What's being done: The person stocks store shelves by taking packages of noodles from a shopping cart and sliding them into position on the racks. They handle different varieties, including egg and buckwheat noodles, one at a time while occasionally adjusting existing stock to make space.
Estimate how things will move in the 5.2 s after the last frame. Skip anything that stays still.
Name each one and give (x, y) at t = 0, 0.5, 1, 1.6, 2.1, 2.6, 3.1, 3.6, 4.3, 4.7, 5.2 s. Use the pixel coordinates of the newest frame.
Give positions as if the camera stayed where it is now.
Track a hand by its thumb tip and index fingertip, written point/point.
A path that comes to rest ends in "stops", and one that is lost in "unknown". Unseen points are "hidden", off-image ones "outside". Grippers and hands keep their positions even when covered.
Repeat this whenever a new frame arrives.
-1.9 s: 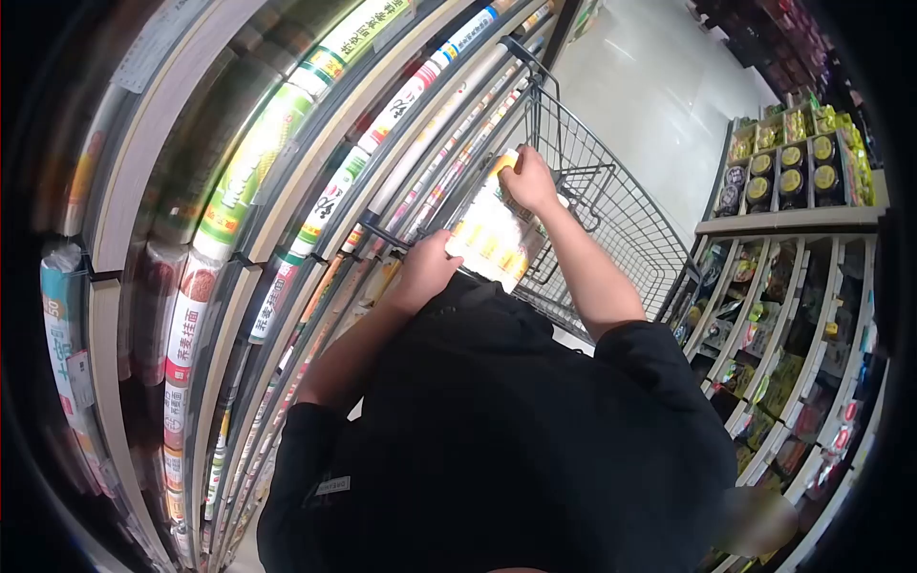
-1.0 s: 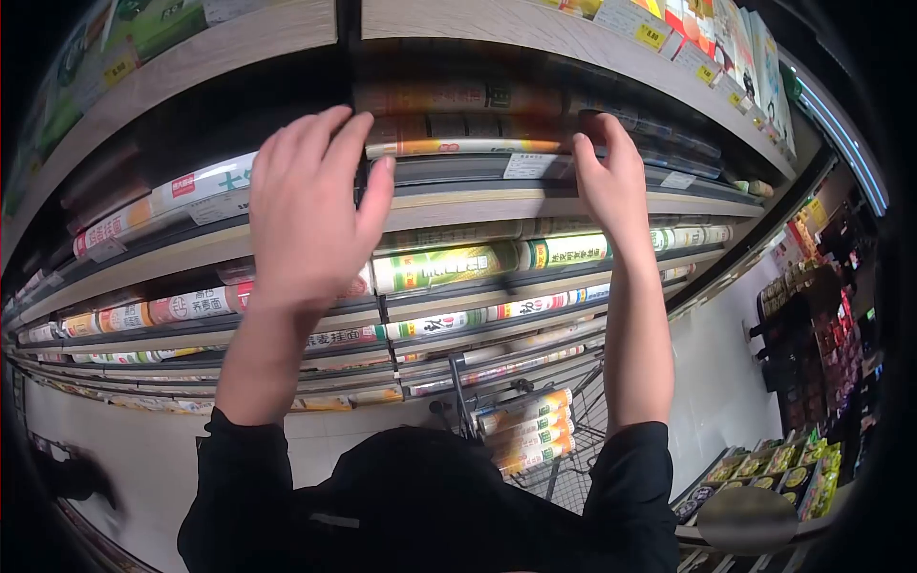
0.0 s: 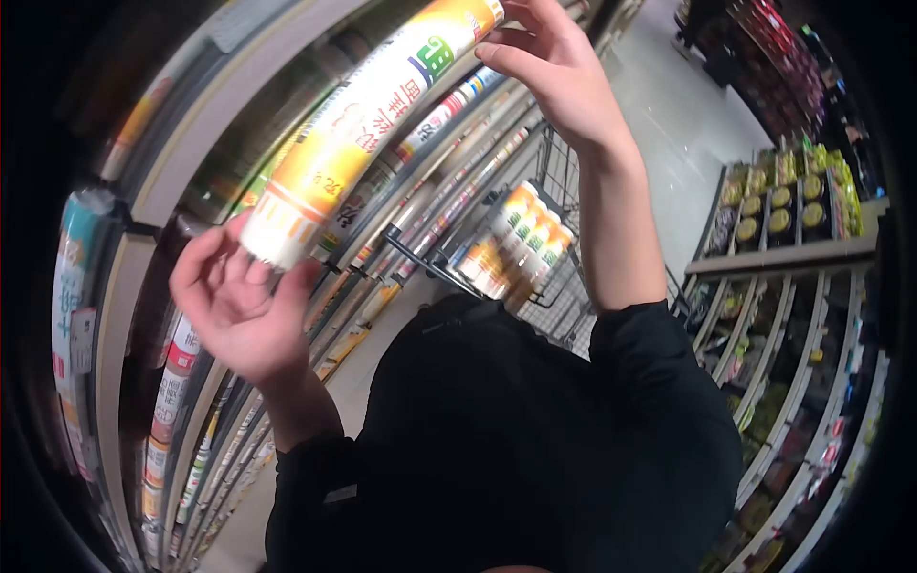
wire shopping cart: (537, 251) (537, 251) (537, 251) (559, 265) (554, 278) (551, 308) (526, 341) (499, 360) (483, 349) stops
orange and white noodle pack: (365, 122) (536, 260) (547, 270) stops
white and teal noodle pack: (76, 286) (76, 286) (76, 286) (76, 286) (76, 286) (76, 286) (76, 286) (76, 286) (76, 286) (77, 288) (47, 337)
left hand: (301, 262)/(211, 227) (509, 302)/(506, 271) (523, 320)/(516, 291) (445, 266)/(449, 244) (426, 287)/(422, 266) (403, 323)/(400, 297) (380, 361)/(374, 338) (359, 385)/(351, 366) (132, 447)/(115, 442) (84, 415)/(60, 409) (83, 422)/(62, 416)
right hand: (486, 48)/(483, 6) (553, 216)/(561, 205) (563, 234)/(568, 222) (608, 282)/(609, 283) (536, 329)/(544, 342) (521, 357)/(525, 355) (499, 389)/(504, 390) (488, 408)/(497, 408) (96, 263)/(94, 223) (59, 219)/(108, 160) unknown

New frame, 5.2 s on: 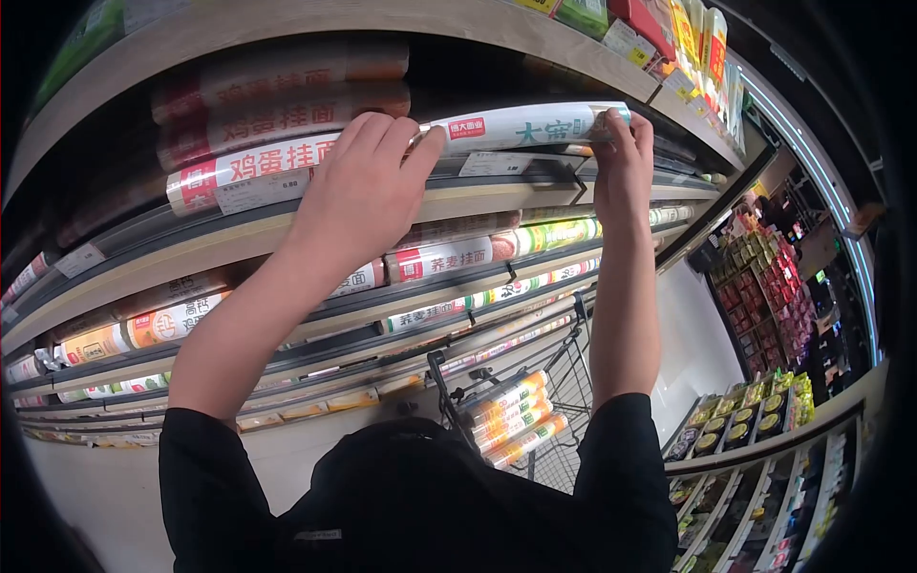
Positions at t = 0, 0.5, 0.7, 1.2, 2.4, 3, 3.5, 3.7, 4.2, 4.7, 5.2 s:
white and teal noodle pack: (523, 127) (602, 234) (605, 325) (594, 359) (555, 370) stops
white and teal noodle pack: hidden hidden hidden hidden hidden (529, 119) (497, 117) (512, 111) (565, 277) (575, 365) (550, 376)
left hand: (412, 171)/(437, 136) (504, 249)/(552, 184) (568, 361)/(604, 312) (602, 369)/(613, 346) (564, 382)/(563, 379) (539, 210)/(556, 194) (452, 134)/(452, 119) (448, 129)/(448, 106) (595, 312)/(629, 268) (602, 369)/(618, 353) (587, 372)/(599, 359)
right hand: (617, 110)/(613, 111) (713, 262)/(712, 237) (671, 347)/(673, 321) (585, 375)/(603, 352) (545, 381)/(547, 383) (597, 177)/(598, 162) (521, 145)/(520, 123) (541, 117)/(528, 98) (627, 315)/(640, 282) (590, 374)/(598, 355) (577, 382)/(583, 367)

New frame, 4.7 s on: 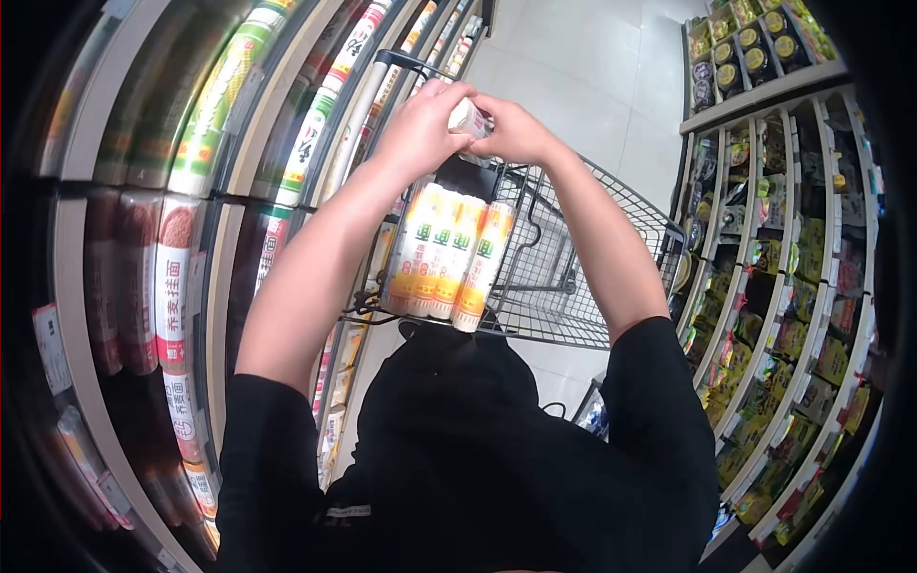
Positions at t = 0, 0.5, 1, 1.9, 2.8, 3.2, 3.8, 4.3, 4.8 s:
wire shopping cart: (523, 244) (523, 244) (523, 244) (494, 278) (445, 350) (381, 467) stops
white and teal noodle pack: (468, 120) (481, 113) (481, 102) (397, 289) stops
red and white egg noodle pack: hidden hidden hidden hidden (55, 435) (55, 435) (66, 470) (289, 435) (404, 376)
left hand: (469, 136)/(471, 92) (480, 127)/(483, 95) (477, 125)/(470, 82) (365, 334)/(363, 310) (343, 385)/(343, 368) (185, 538)/(172, 544) (114, 540)/(109, 532) (314, 483)/(279, 468) (397, 421)/(391, 399)
right hand: (465, 148)/(457, 111) (487, 140)/(482, 114) (492, 127)/(497, 102) (522, 220)/(531, 217) (486, 294)/(503, 289) (173, 466)/(153, 451) unknown

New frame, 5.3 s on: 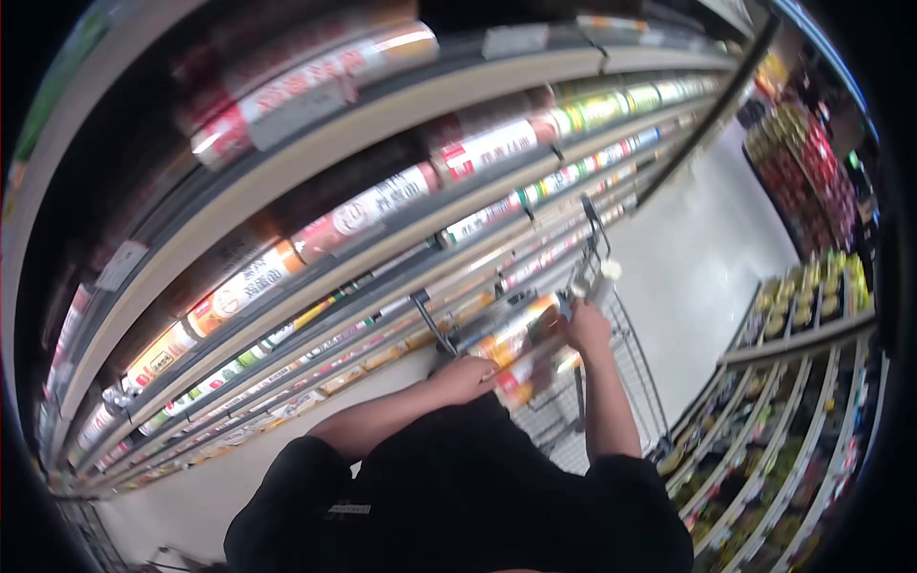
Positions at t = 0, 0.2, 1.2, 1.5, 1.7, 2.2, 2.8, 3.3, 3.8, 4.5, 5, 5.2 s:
red and white egg noodle pack: (294, 54) (294, 54) (518, 269) (526, 334) (527, 340) (520, 355) (529, 344) stops
red and white egg noodle pack: hidden hidden hidden hidden hidden hidden (260, 19) (260, 13) (516, 256) (513, 309) stops
left hand: (495, 384)/(496, 371) (388, 287)/(393, 272) (459, 334)/(432, 284) (490, 369)/(484, 343) (497, 376)/(488, 351) (489, 378)/(481, 354) (178, 134)/(164, 144) (156, 106)/(150, 98) (446, 319)/(418, 267) (474, 343)/(470, 322) (466, 332)/(463, 308) (347, 269)/(347, 244)
right hand: (560, 316)/(573, 310) (523, 219)/(525, 204) (595, 232)/(585, 227) (569, 307)/(574, 312) (566, 315)/(573, 315) (561, 311)/(576, 301) outside outside (589, 214)/(586, 198) (543, 289)/(554, 275) (534, 265)/(548, 247) (504, 199)/(503, 177)

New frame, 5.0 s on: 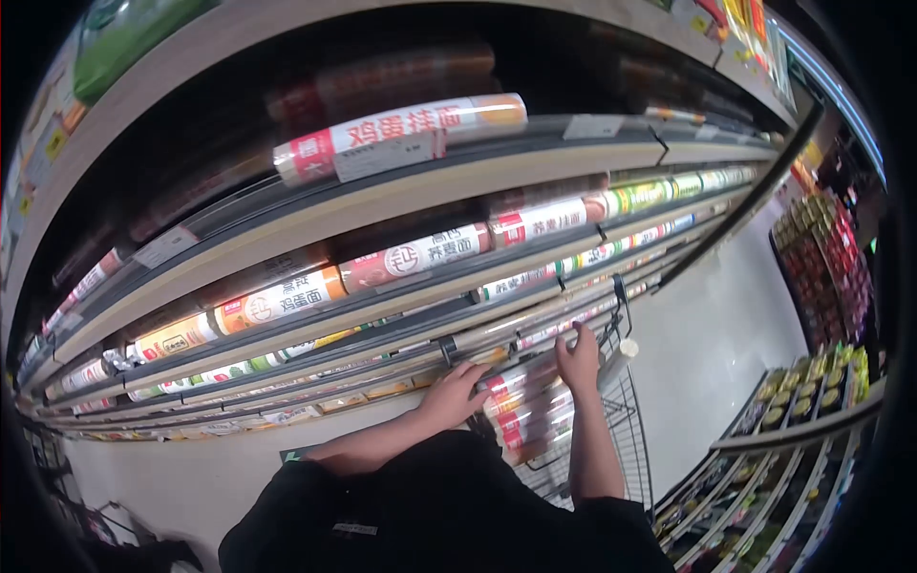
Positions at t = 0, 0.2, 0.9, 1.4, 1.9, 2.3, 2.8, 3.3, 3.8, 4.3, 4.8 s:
red and white egg noodle pack: (384, 79) (384, 79) (382, 79) (512, 276) (534, 389) stops
red and white egg noodle pack: (401, 132) (401, 132) (401, 132) (401, 132) (401, 132) (401, 132) (401, 132) (395, 104) (536, 367) (541, 430) (536, 441)
left hand: (487, 388)/(488, 365) (407, 318)/(415, 297) (267, 133)/(257, 137) (431, 349)/(405, 311) (495, 420)/(494, 395) (501, 423)/(503, 399) (262, 192)/(248, 178) (275, 163)/(257, 143) (499, 418)/(499, 366) (514, 468)/(516, 446) (521, 483)/(521, 459)
right hand: (560, 336)/(576, 320) (556, 278)/(558, 256) (490, 69)/(511, 83) (643, 267)/(629, 240) (579, 375)/(586, 366) (575, 376)/(586, 363) (551, 153)/(560, 117) (524, 84)/(533, 66) (615, 343)/(610, 336) (596, 410)/(602, 404) (593, 420)/(603, 416)

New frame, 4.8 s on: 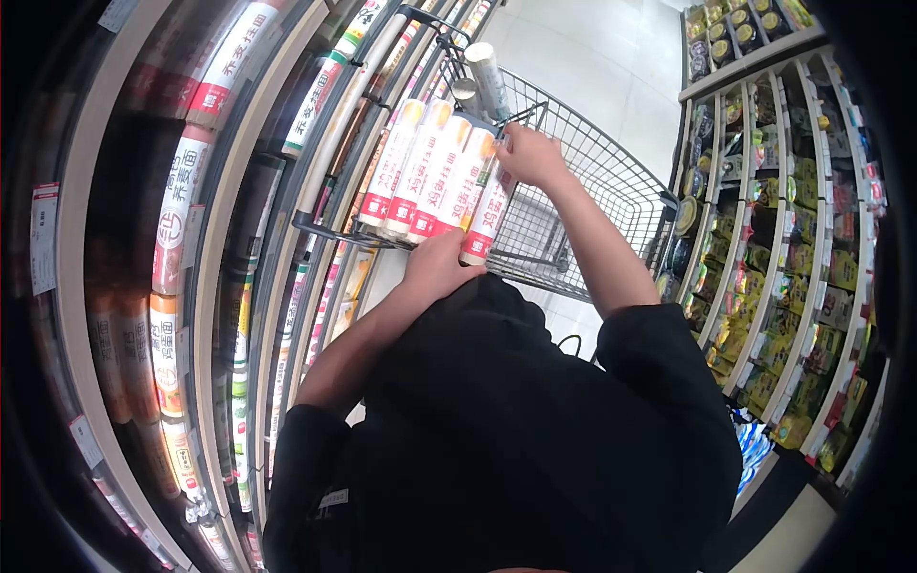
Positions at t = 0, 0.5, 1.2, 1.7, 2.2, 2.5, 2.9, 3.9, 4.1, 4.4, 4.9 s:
wire shopping cart: (523, 201) (523, 201) (506, 200) (468, 261) (427, 346) (421, 363) (418, 400) outside stops
red and white egg noodle pack: (491, 205) (494, 200) (363, 469) stops
red and white buckwheat noodle pack: hidden hidden hidden hidden hidden hidden hidden (101, 497) (101, 497) (103, 497) (127, 541)
left hand: (482, 272)/(461, 248) (462, 258)/(445, 235) (348, 261)/(326, 240) (333, 311)/(318, 297) (315, 367)/(300, 359) (311, 379)/(298, 368) (306, 401)/(292, 389) (230, 514)/(219, 516) (159, 562)/(150, 562) (133, 539)/(137, 537) (155, 563)/(147, 562)
right hand: (499, 148)/(510, 135) (546, 146)/(549, 146) (497, 266)/(501, 274) (487, 305)/(492, 305) (466, 352)/(476, 350) (458, 367)/(468, 363) (445, 386)/(455, 380) (287, 479)/(288, 473) (137, 538)/(122, 529) (90, 497)/(91, 474) (129, 542)/(97, 516)

